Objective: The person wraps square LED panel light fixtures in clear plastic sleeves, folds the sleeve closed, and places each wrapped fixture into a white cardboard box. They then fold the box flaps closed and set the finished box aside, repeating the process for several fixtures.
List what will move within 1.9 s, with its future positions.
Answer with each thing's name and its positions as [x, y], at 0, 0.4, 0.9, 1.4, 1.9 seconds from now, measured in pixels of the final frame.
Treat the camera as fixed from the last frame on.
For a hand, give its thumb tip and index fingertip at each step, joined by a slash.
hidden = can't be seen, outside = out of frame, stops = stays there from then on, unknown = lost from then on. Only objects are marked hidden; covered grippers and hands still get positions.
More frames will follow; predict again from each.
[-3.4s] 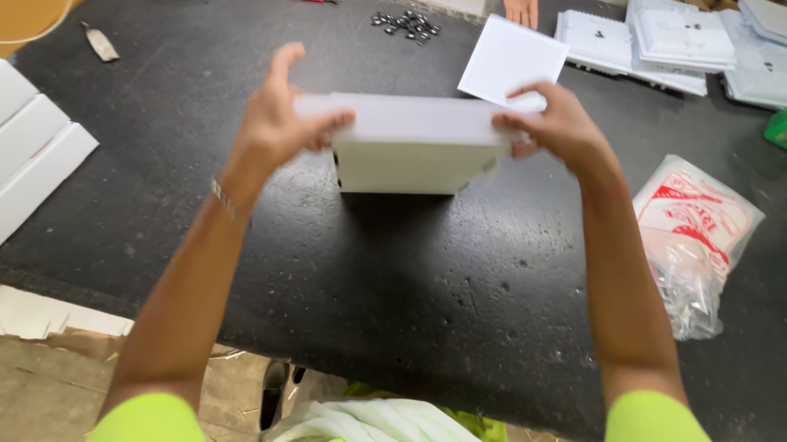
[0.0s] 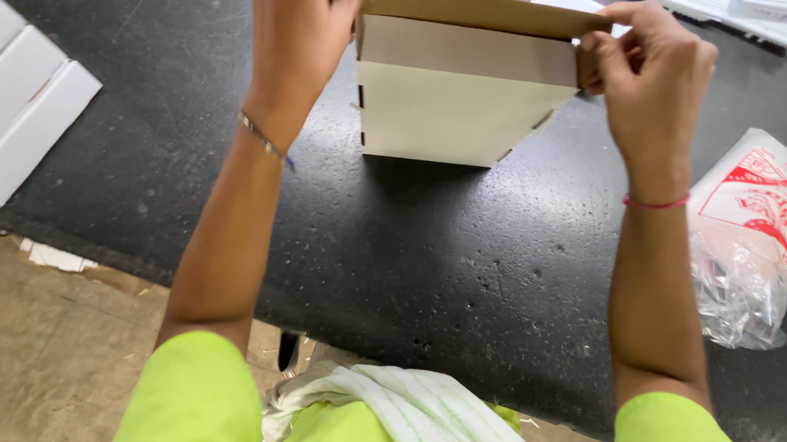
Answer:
left hand: outside/[347, 12] [376, 43]/[358, 49] [373, 101]/[365, 21] [350, 85]/[367, 15] [346, 84]/[369, 13]
right hand: [606, 31]/[600, 21] [582, 78]/[584, 73] [528, 111]/[571, 61] [557, 108]/[576, 56] [562, 118]/[575, 53]

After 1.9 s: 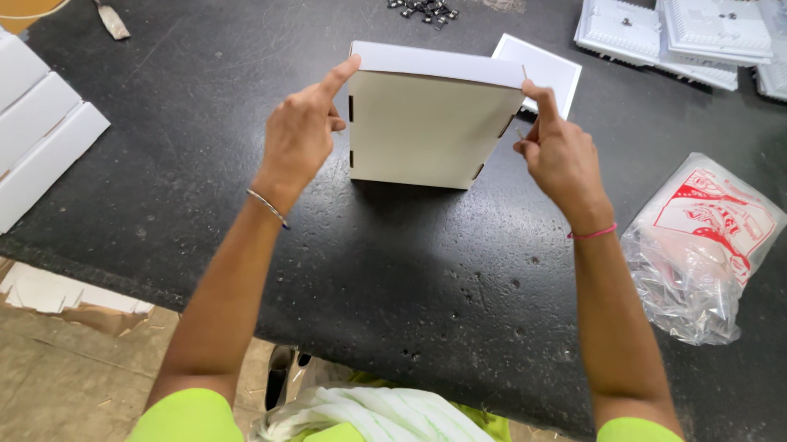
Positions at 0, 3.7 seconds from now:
left hand: [336, 115]/[355, 56] outside
right hand: [524, 141]/[528, 87] [452, 280]/[435, 278]

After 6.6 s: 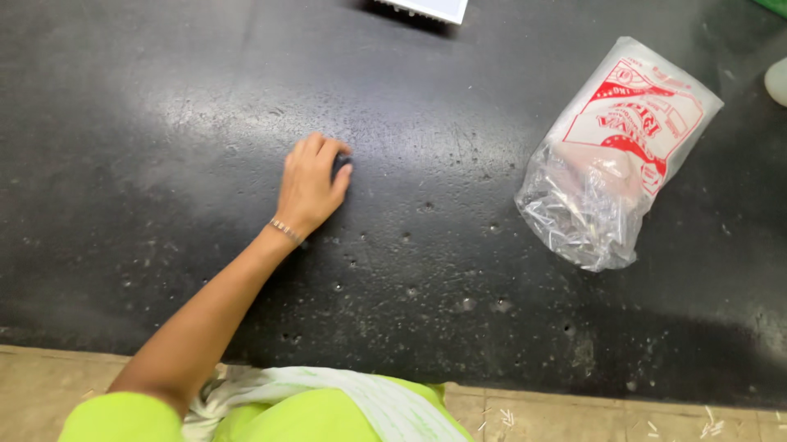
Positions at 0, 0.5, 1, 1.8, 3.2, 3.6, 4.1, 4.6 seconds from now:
open white cardboard box with brown interior: hidden [764, 282] [706, 269] [291, 88] [135, 65] [156, 68] stops
small cardboard strip: [297, 166] [297, 166] [297, 166] [297, 166] [279, 152] [218, 207] [138, 279] hidden
small cardboard strip: hidden [656, 250] [604, 242] hidden [37, 139] [39, 214] [42, 289] hidden
left hand: [349, 169]/[347, 154] [372, 197]/[376, 178] [363, 182]/[369, 168] [137, 107]/[102, 86] [219, 111]/[224, 97] [107, 100]/[60, 63] [42, 321]/[27, 295] [61, 321]/[53, 272]

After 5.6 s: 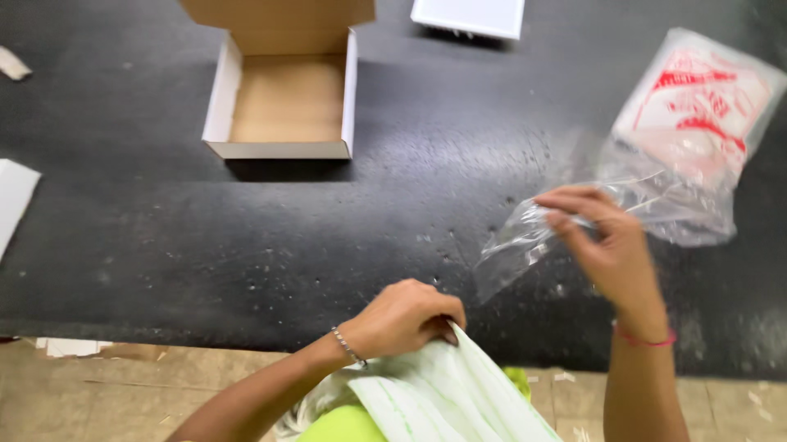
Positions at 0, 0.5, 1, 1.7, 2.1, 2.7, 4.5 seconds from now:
clear plastic sleeve: [553, 221] [508, 169] [513, 189] [441, 200] [362, 219] [374, 201] [304, 58]
left hand: [445, 333]/[452, 329] [413, 404]/[442, 387] [367, 174]/[351, 128] [304, 133]/[278, 87] [325, 175]/[323, 159] [325, 168]/[322, 175] [231, 61]/[242, 70]
right hand: [552, 218]/[544, 201] [467, 182]/[468, 160] [506, 155]/[515, 142] [415, 180]/[403, 174] [360, 180]/[352, 152] [408, 154]/[409, 167] [458, 73]/[478, 11]

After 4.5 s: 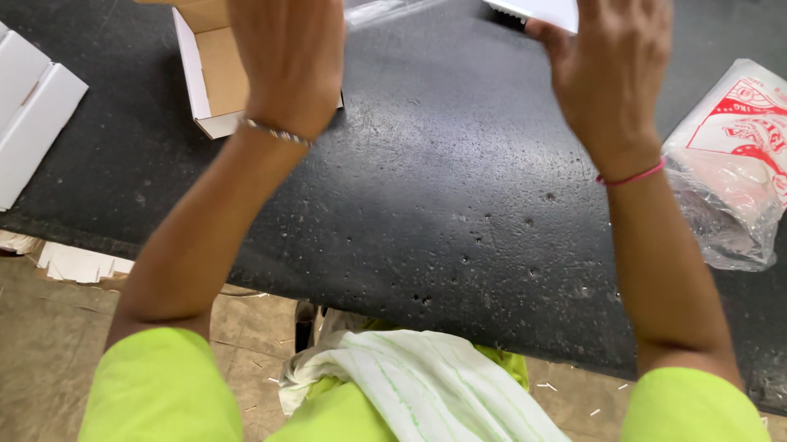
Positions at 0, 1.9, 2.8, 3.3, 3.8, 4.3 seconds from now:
square white LED panel light: [539, 11] hidden [542, 218] [470, 200] [446, 176] [461, 172]
clear plastic sleeve: [381, 10] [418, 83] [421, 152] [416, 145] [417, 143] [475, 176]
left hand: outside/[318, 11] [434, 191]/[453, 111] [431, 243]/[475, 190] [450, 253]/[495, 198] [458, 253]/[510, 204] [483, 295]/[548, 260]

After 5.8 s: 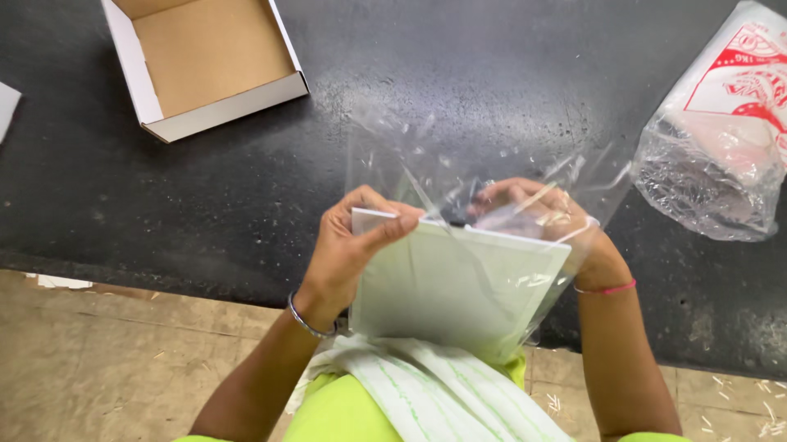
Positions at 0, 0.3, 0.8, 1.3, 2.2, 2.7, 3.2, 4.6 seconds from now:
square white LED panel light: [453, 282] [450, 282] [445, 282] [442, 283] [449, 296] [464, 294] [446, 296] [442, 278]
clear plastic sleeve: [461, 239] [459, 241] [458, 240] [462, 256] [467, 268] [477, 271] [466, 286] [441, 271]
left hand: [407, 217]/[393, 217] [413, 223]/[405, 214] [420, 211]/[415, 213] [436, 188]/[421, 176] [448, 215]/[451, 176] [429, 238]/[451, 222] [576, 259]/[639, 192] [368, 134]/[356, 84]
right hand: [524, 196]/[494, 191] [570, 155]/[524, 148] [504, 211]/[478, 205] [461, 235]/[450, 224] [463, 211]/[445, 201] [469, 213]/[442, 204] [482, 196]/[462, 187] [466, 231]/[458, 209]

